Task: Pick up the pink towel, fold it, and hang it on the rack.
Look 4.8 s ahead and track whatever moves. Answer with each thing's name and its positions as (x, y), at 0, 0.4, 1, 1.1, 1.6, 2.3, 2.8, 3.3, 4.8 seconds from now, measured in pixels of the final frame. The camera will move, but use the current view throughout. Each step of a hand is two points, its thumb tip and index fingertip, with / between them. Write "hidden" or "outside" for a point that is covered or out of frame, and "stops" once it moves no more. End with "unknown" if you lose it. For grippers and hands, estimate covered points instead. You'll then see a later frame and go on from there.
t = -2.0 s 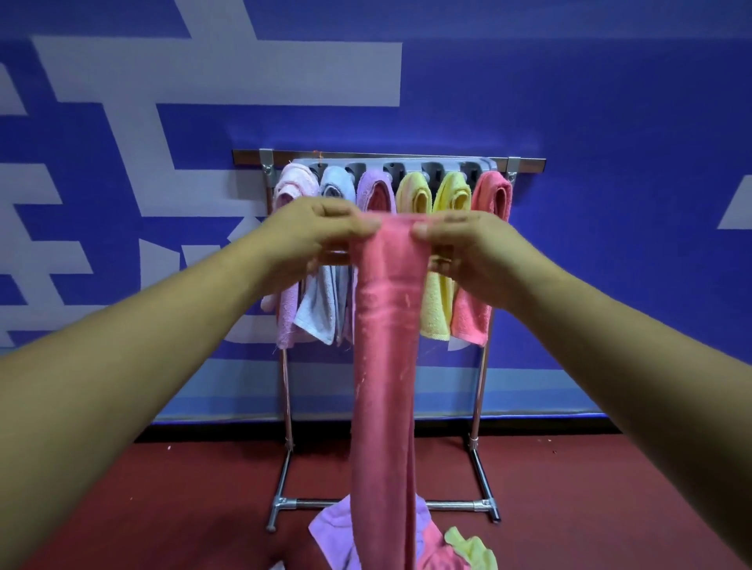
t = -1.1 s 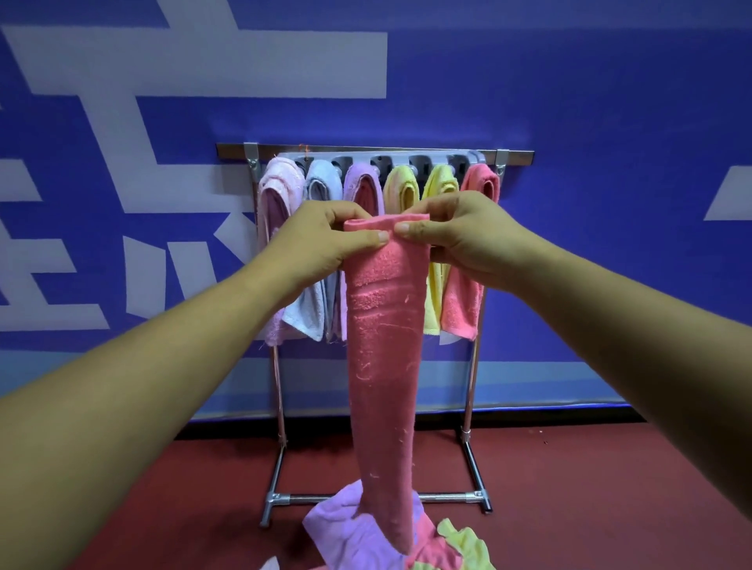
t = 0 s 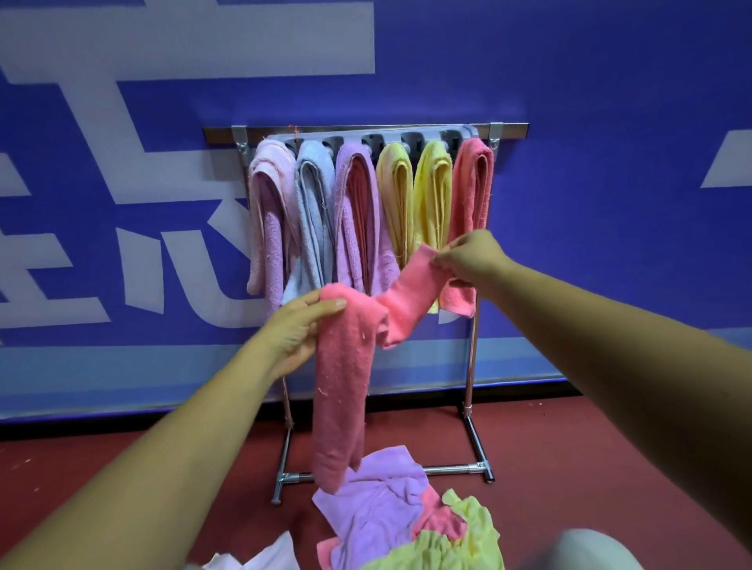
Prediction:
pink towel: (353, 335) (344, 339) (372, 305) (373, 289) (397, 264) (397, 182) (403, 174) (397, 191) (404, 207)
left hand: (346, 307)/(353, 294) (361, 275)/(374, 264) (370, 299)/(371, 305) (359, 286)/(363, 295) (381, 209)/(399, 206) (398, 156)/(401, 162) (394, 140)/(392, 142) (386, 146)/(380, 145) (410, 224)/(402, 210)
right hand: (434, 267)/(443, 267) (385, 271)/(381, 285) (394, 244)/(390, 249) (417, 232)/(402, 238) (411, 210)/(408, 228) (415, 149)/(421, 151) (413, 132)/(410, 136) (412, 146)/(414, 142) (413, 223)/(414, 206)

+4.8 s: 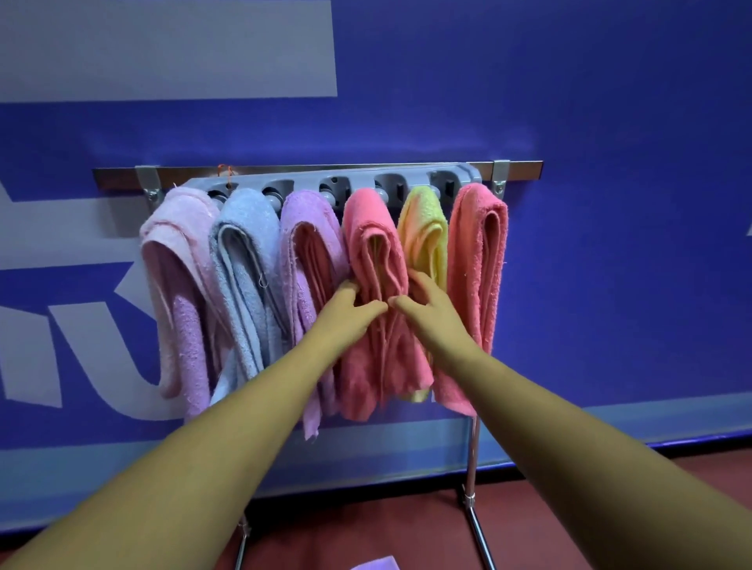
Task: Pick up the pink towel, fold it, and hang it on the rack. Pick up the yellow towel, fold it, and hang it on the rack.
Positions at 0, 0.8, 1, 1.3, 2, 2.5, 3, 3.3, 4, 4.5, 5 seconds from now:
pink towel: (378, 294) (357, 401) stops
left hand: (390, 306)/(379, 280) (324, 496)/(317, 484) (318, 560)/(309, 545) outside outside outside outside outside outside outside outside
right hand: (395, 302)/(395, 275) (406, 467)/(424, 430) (387, 541)/(402, 497) outside outside outside outside outside outside outside outside

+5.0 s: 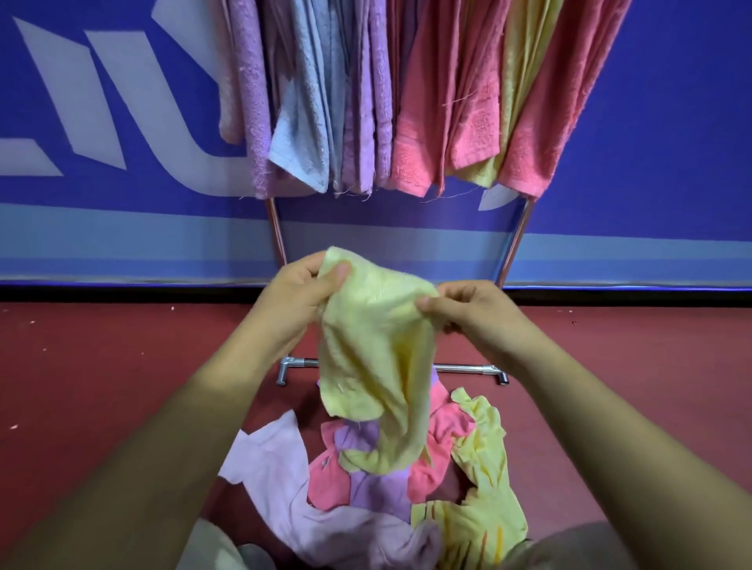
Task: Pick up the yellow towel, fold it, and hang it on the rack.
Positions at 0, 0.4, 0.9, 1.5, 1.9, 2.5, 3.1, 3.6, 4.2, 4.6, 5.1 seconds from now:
yellow towel: (378, 353) (353, 387) (381, 361) (391, 363) (387, 366) (383, 361) (382, 339) (405, 321) (461, 44) hidden hidden
left hand: (356, 268)/(363, 266) (387, 314)/(380, 317) (328, 345)/(312, 346) (377, 314)/(383, 297) (377, 318)/(393, 295) (381, 292)/(366, 301) (342, 254)/(340, 248) (347, 189)/(346, 184) outside outside outside
right hand: (417, 303)/(429, 318) (393, 310)/(400, 320) (465, 264)/(463, 277) (451, 283)/(443, 275) (430, 299)/(413, 299) (408, 300)/(411, 304) (447, 263)/(448, 265) (471, 195)/(479, 185) outside outside outside

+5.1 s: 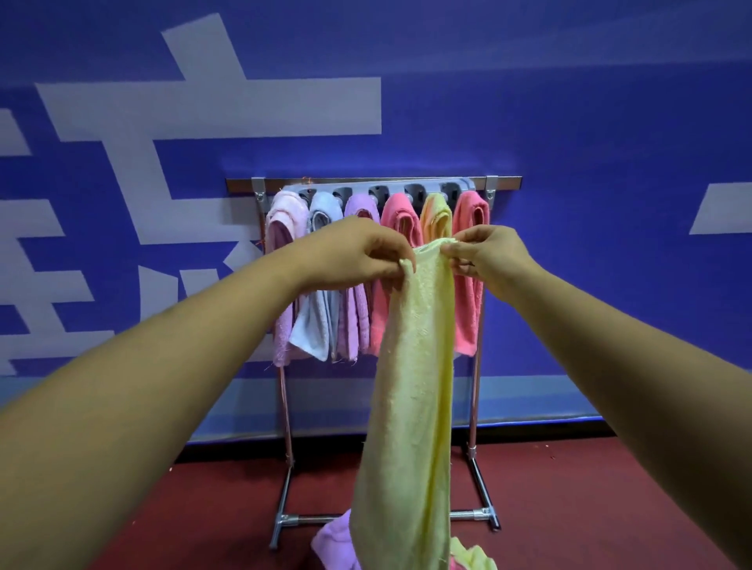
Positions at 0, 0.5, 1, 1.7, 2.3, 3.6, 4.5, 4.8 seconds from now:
yellow towel: (411, 405) (388, 404) (390, 397) (384, 402) (387, 399) (354, 377) (383, 346) (373, 354)
left hand: (395, 267)/(414, 268) (405, 260)/(395, 261) (400, 242)/(391, 242) (382, 258)/(362, 259) (387, 250)/(380, 251) (371, 305)/(386, 300) (367, 332)/(370, 338) (378, 292)/(392, 293)
right hand: (443, 249)/(450, 246) (416, 255)/(414, 251) (396, 245)/(390, 245) (407, 248)/(410, 251) (400, 258)/(398, 255) (390, 299)/(384, 308) (427, 291)/(422, 296) (405, 302)/(399, 311)

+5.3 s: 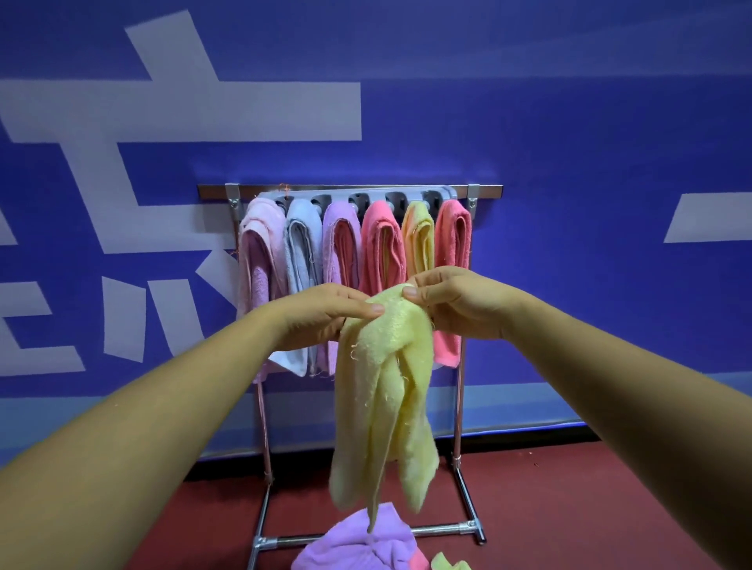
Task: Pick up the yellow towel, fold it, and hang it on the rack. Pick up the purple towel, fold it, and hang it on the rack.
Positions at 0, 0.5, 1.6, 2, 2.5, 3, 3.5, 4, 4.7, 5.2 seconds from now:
yellow towel: (385, 376) (428, 291) (421, 277) (425, 275) (427, 275) (423, 280) (423, 280) (421, 285) (412, 325) (412, 325)
left hand: (384, 313)/(384, 326) (421, 244)/(419, 253) (404, 203)/(403, 196) (423, 214)/(411, 211) (419, 221)/(417, 212) (427, 207)/(427, 208) (434, 239)/(416, 227) (423, 328)/(410, 304) (356, 467)/(350, 454) (343, 563)/(334, 555)
right hand: (399, 295)/(396, 301) (441, 229)/(442, 243) (430, 197)/(438, 195) (442, 222)/(437, 229) (446, 225)/(444, 227) (429, 212)/(424, 217) (443, 223)/(416, 238) (441, 275)/(421, 289) (399, 447)/(411, 442) (385, 554)/(394, 547)

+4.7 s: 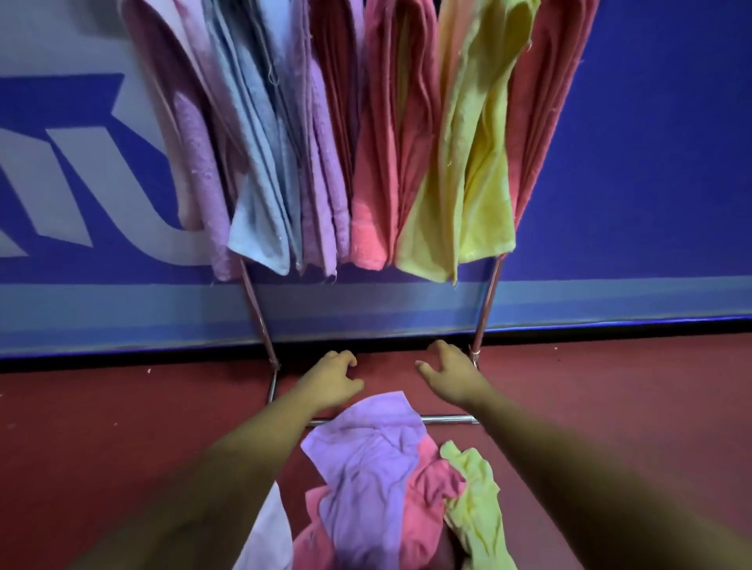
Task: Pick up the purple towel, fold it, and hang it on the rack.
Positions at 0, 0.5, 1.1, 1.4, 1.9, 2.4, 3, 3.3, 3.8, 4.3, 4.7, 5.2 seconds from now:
purple towel: (367, 476) (367, 476) (366, 477) (364, 467) (345, 397) (327, 475) (343, 453) (356, 435) (372, 478) (347, 492) (355, 478) (380, 467)
left hand: (360, 385)/(354, 367) (349, 461)/(340, 450) (338, 500)/(343, 504) (340, 473)/(346, 457) (338, 376)/(340, 373) (334, 404)/(330, 380) (329, 441)/(320, 425) (320, 383)/(331, 375) (343, 432)/(337, 416) (363, 398)/(370, 377) (361, 386)/(370, 389) (311, 429)/(296, 434)
right hand: (416, 364)/(430, 356) (394, 454)/(403, 444) (394, 503)/(394, 499) (388, 482)/(389, 483) (375, 375)/(375, 375) (371, 398)/(373, 396) (393, 380)/(409, 387) (397, 399)/(417, 396) (409, 357)/(402, 373) (364, 411)/(370, 420) (371, 392)/(377, 402) (452, 333)/(450, 351)

